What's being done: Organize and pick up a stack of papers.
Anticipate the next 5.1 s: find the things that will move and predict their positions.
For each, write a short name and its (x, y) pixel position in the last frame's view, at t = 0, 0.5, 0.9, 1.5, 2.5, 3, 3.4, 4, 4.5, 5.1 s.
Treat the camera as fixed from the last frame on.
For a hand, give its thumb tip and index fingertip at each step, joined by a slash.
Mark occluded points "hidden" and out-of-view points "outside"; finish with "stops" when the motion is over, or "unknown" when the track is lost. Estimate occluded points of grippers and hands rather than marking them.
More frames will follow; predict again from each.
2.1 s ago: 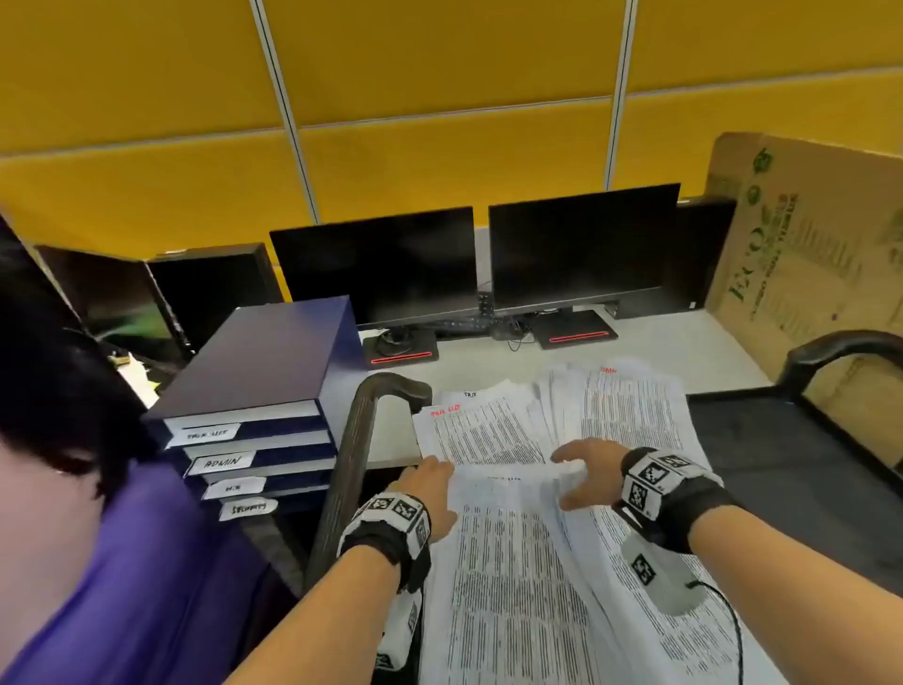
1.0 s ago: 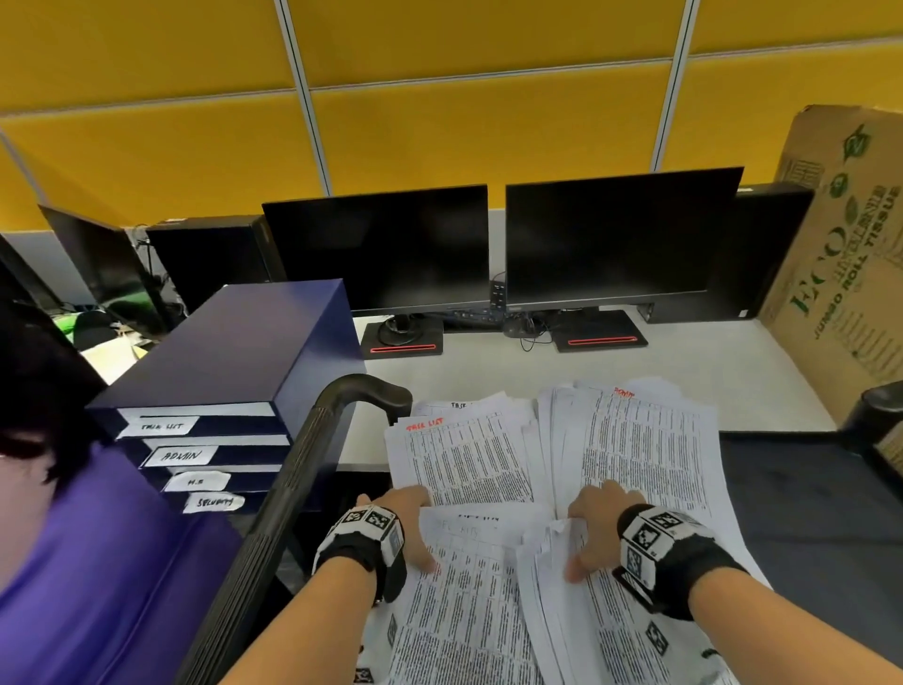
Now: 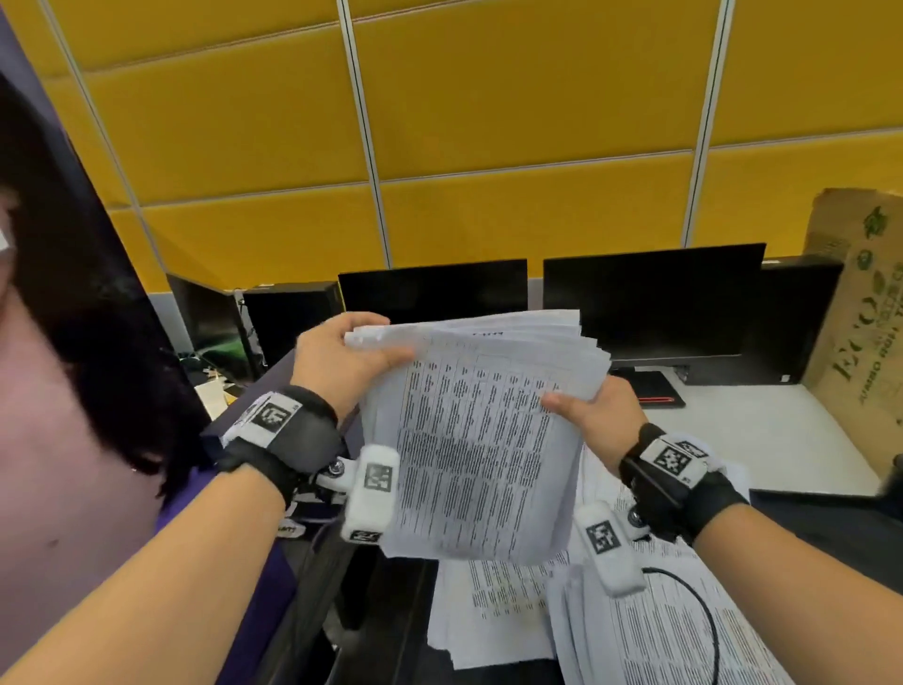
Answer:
stack of printed papers marked Security: (477, 445) (485, 490) (479, 517) (481, 523) (493, 510) (458, 513) (473, 606) (487, 619) (479, 620) (467, 611)
left hand: (414, 351)/(394, 332) (418, 431)/(410, 413) (411, 473)/(397, 466) (406, 457)/(374, 442) (423, 486)/(419, 470) (388, 475)/(383, 460) (400, 553)/(384, 539) (409, 580)/(368, 549) (375, 515)/(377, 508) (347, 506)/(347, 514)
right hand: (545, 397)/(545, 377) (532, 444)/(530, 410) (531, 476)/(529, 446) (540, 455)/(531, 427) (559, 519)/(546, 466) (522, 513)/(525, 465) (515, 555)/(528, 503) (548, 554)/(556, 492) (537, 517)/(536, 482) (538, 506)/(528, 483)

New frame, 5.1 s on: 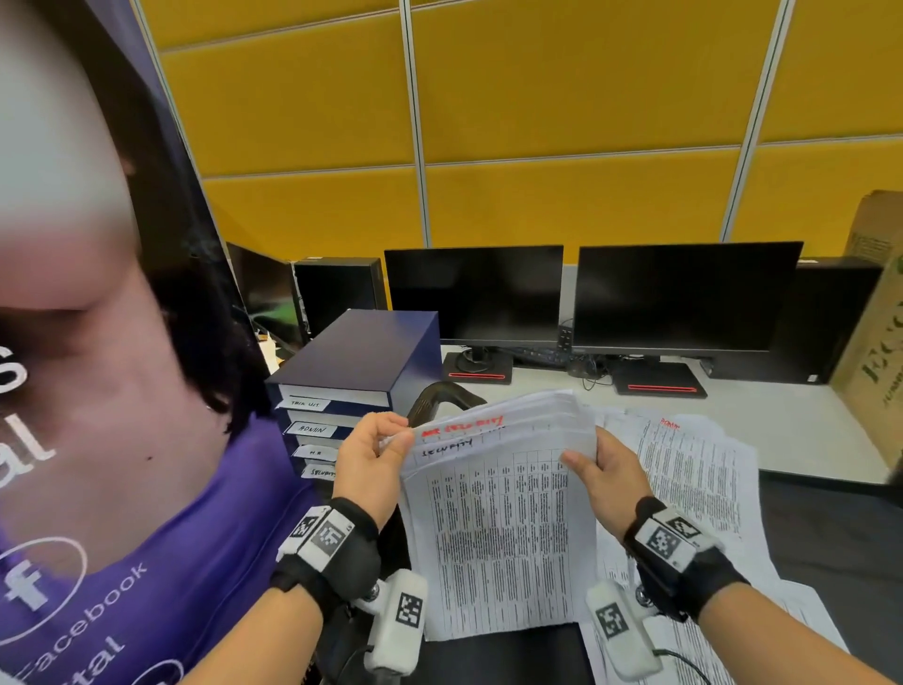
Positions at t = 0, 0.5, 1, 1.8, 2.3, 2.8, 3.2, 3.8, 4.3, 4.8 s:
stack of printed papers marked Security: (501, 523) (508, 528) (507, 529) (505, 526) (523, 452) (525, 482) (506, 512) (506, 526) (502, 529) (507, 499)
left hand: (406, 435)/(409, 438) (419, 446)/(416, 448) (406, 447)/(412, 451) (390, 438)/(393, 424) (330, 379)/(329, 362) (405, 376)/(411, 358) (416, 412)/(418, 397) (397, 416)/(430, 431) (460, 513)/(440, 435) (438, 448)/(441, 421)
right hand: (565, 450)/(558, 430) (572, 455)/(564, 433) (571, 454)/(561, 429) (592, 454)/(585, 434) (658, 404)/(662, 386) (612, 387)/(604, 359) (585, 419)/(579, 397) (570, 462)/(568, 434) (574, 458)/(573, 439) (576, 448)/(577, 425)

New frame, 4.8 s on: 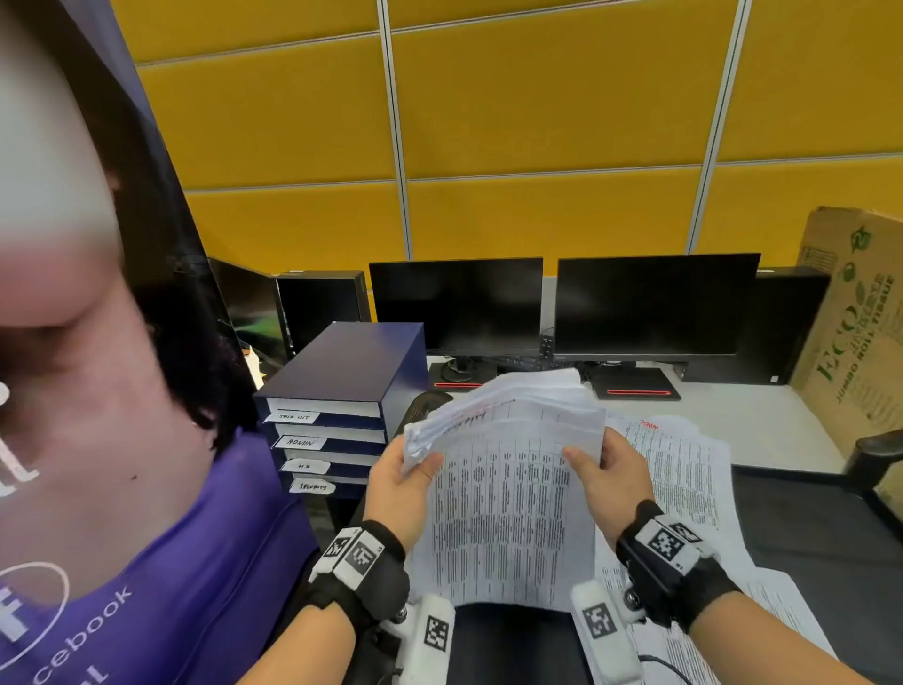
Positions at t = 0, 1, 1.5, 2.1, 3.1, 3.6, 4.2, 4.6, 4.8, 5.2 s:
stack of printed papers marked Security: (505, 499) (522, 521) (520, 521) (519, 522) (527, 519) (517, 516) (518, 511) (517, 517) (514, 514) (504, 483)
left hand: (438, 453)/(441, 426) (470, 483)/(440, 468) (459, 456)/(423, 424) (451, 431)/(446, 430) (473, 482)/(449, 470) (450, 461)/(448, 444) (446, 477)/(444, 467) (449, 494)/(441, 485) (446, 487)/(438, 473) (431, 433)/(421, 423)
right hand: (568, 448)/(568, 426) (566, 489)/(583, 425) (574, 471)/(595, 420) (572, 467)/(588, 424) (577, 495)/(594, 447) (577, 477)/(575, 445) (575, 486)/(571, 448) (578, 505)/(571, 462) (578, 499)/(572, 458) (570, 449)/(559, 412)

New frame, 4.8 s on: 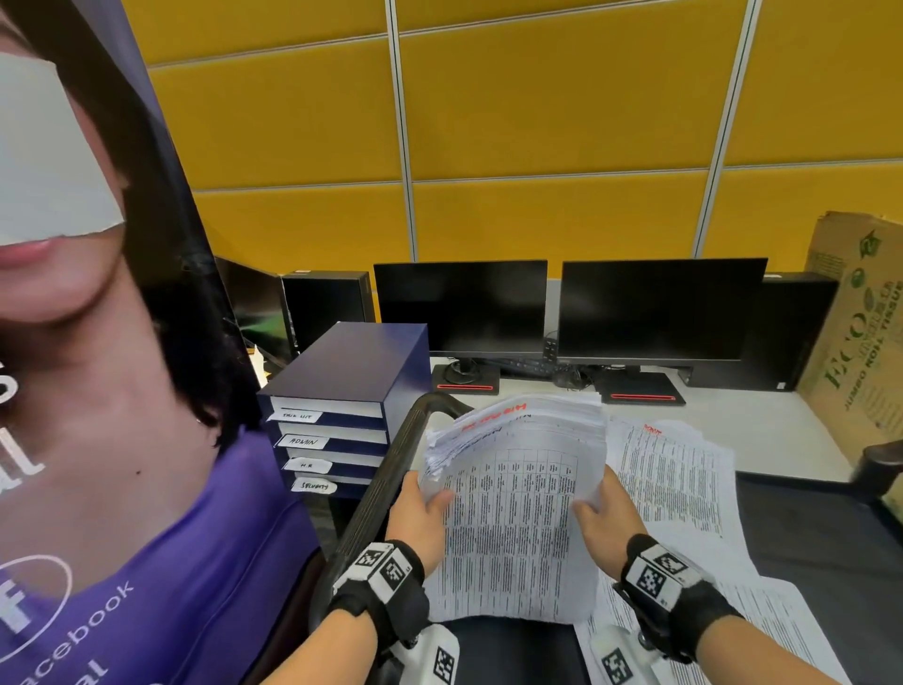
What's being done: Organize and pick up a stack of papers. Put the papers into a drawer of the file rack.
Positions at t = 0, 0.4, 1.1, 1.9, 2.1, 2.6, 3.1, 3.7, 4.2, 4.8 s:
stack of printed papers marked Security: (514, 516) (504, 485) (520, 524) (515, 532) (514, 529) (519, 525) (502, 465) (376, 419) (274, 452) (277, 490)
left hand: (445, 488)/(438, 474) (431, 433)/(421, 423) (455, 503)/(452, 485) (453, 440)/(446, 433) (456, 465)/(445, 450) (457, 492)/(456, 474) (440, 433)/(429, 402) (293, 446)/(303, 438) (197, 464)/(203, 463) (211, 508)/(211, 509)
right hand: (579, 502)/(573, 461) (570, 451)/(560, 414) (569, 509)/(564, 467) (571, 492)/(571, 456) (571, 488)/(573, 455) (574, 530)/(569, 485) (572, 448)/(566, 417) (446, 398)/(426, 380) (325, 427)/(341, 417) (330, 473)/(335, 476)

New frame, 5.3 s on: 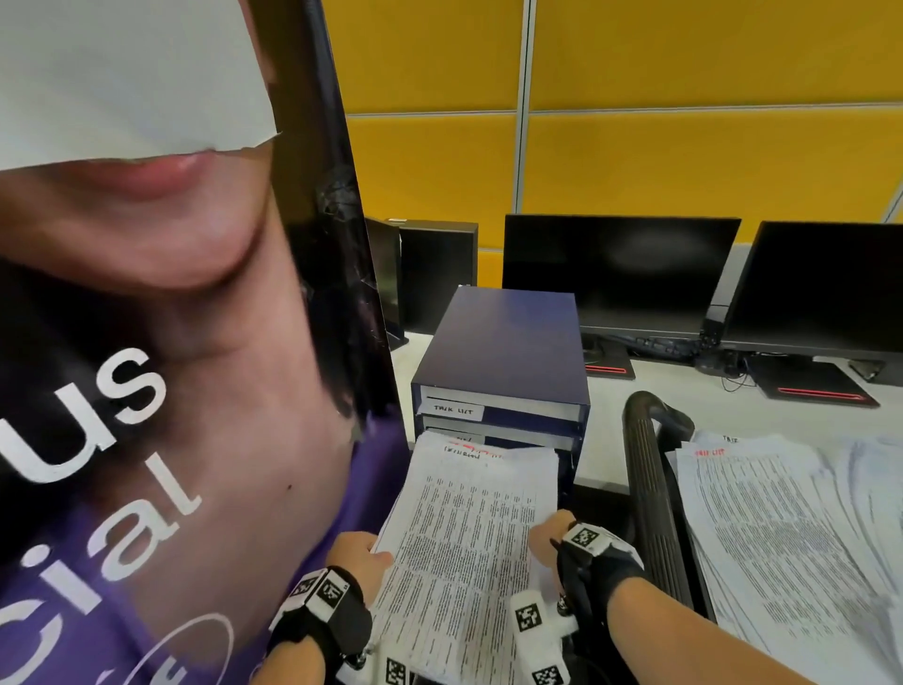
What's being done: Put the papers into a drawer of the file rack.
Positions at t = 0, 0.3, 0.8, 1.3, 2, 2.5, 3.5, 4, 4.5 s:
stack of printed papers marked Security: (463, 551) (462, 572) (461, 559) (460, 582) (469, 562) (486, 535) (482, 507) (480, 493) (484, 490)
left hand: (382, 560)/(384, 569) (387, 575)/(391, 582) (388, 567)/(391, 571) (388, 590)/(389, 596) (404, 562)/(411, 561) (426, 530)/(432, 535) (429, 501)/(429, 501) (438, 488)/(437, 488) (445, 496)/(440, 482)
right hand: (550, 539)/(543, 539) (542, 575)/(537, 570) (522, 551)/(526, 550) (514, 573)/(527, 572) (532, 567)/(543, 565) (534, 559)/(535, 564) (524, 546)/(525, 553) (532, 492)/(544, 495) (532, 497)/(535, 490)

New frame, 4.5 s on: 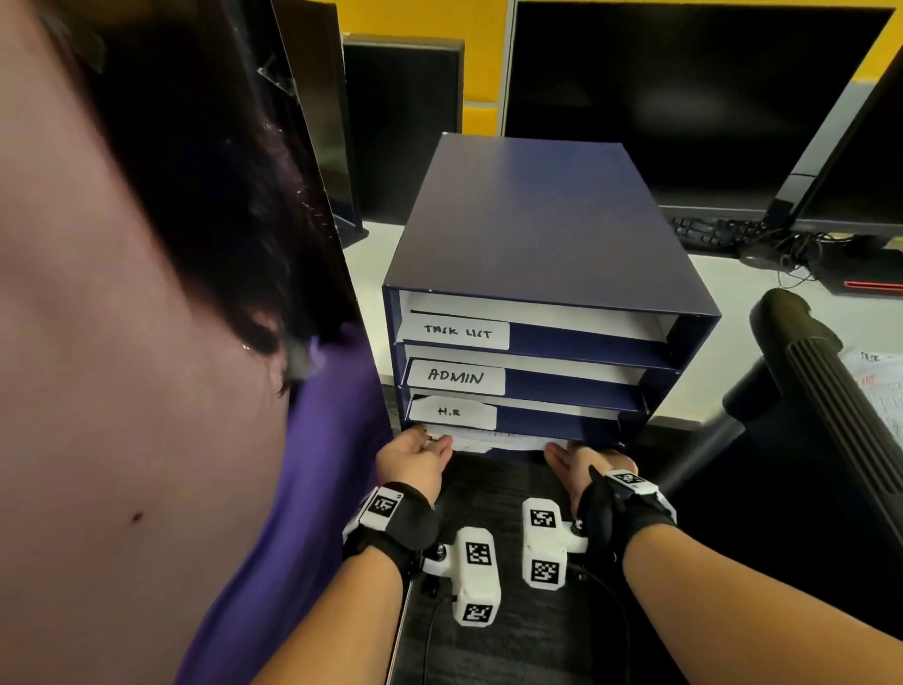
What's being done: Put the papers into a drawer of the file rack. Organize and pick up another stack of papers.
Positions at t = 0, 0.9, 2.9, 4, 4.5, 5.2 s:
left hand: (441, 453)/(431, 432) (444, 472)/(439, 425) (434, 488)/(432, 431) outside outside outside
right hand: (565, 447)/(573, 439) (574, 460)/(567, 449) (560, 471)/(562, 463) outside outside outside

